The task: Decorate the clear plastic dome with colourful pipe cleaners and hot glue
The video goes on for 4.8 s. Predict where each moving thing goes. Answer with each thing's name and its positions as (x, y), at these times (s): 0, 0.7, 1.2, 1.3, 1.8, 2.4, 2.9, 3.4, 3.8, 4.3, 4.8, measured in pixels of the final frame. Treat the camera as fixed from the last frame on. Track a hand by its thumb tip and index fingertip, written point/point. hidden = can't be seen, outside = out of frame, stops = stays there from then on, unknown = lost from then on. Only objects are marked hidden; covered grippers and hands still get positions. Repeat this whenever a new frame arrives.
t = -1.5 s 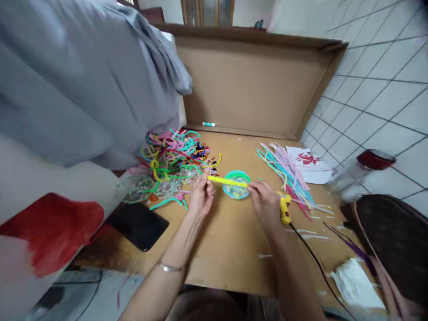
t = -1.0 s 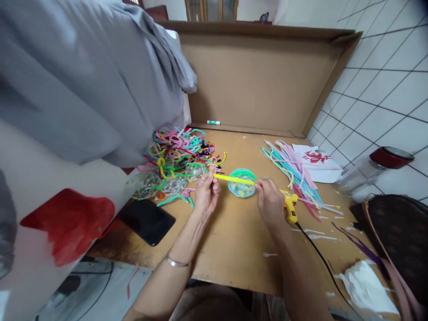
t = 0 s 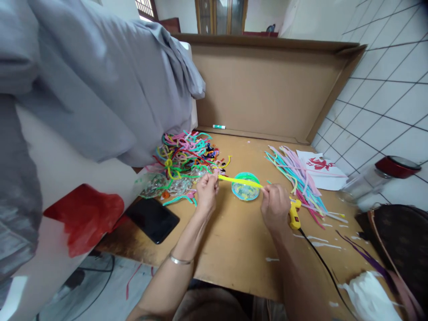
right hand: (265, 189)/(261, 192) (260, 194)/(253, 194) (264, 194)/(259, 194) (262, 194)/(258, 195) (262, 193)/(257, 193) (253, 191)/(253, 186) (253, 194)/(255, 199) (252, 193)/(260, 202) (260, 187)/(266, 199) (258, 188)/(264, 201) (264, 186)/(266, 193)

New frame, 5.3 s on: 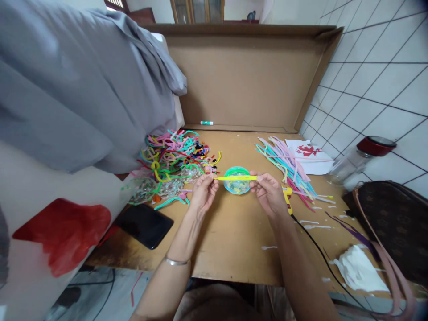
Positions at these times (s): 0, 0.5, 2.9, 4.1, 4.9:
left hand: (217, 173)/(212, 177) (218, 176)/(213, 175) (220, 179)/(218, 183) (219, 182)/(221, 187) (220, 185)/(221, 188)

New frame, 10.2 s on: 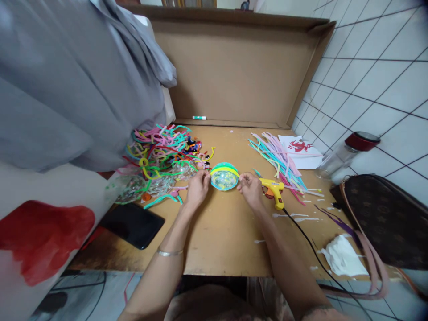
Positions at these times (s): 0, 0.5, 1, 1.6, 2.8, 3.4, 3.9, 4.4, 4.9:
left hand: (209, 175)/(208, 180) (209, 176)/(209, 180) (212, 176)/(210, 179) (212, 178)/(211, 180) (210, 178)/(212, 181) (211, 181)/(212, 183) (213, 182)/(214, 185) stops

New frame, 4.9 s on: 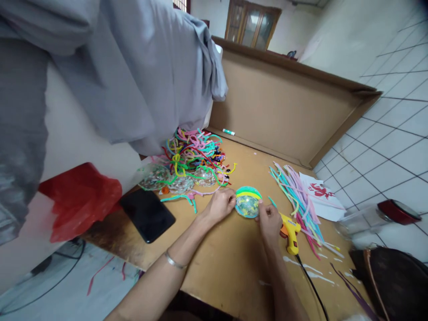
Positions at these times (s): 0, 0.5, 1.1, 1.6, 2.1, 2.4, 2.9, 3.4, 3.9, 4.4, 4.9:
left hand: (232, 198)/(234, 204) (232, 197)/(235, 201) (234, 199)/(235, 203) (235, 200)/(235, 207) (238, 197)/(233, 202) (238, 199)/(231, 199) (237, 197)/(229, 197) (236, 197)/(228, 197) (235, 197)/(230, 197) (233, 196)/(232, 199) (231, 198)/(233, 201)

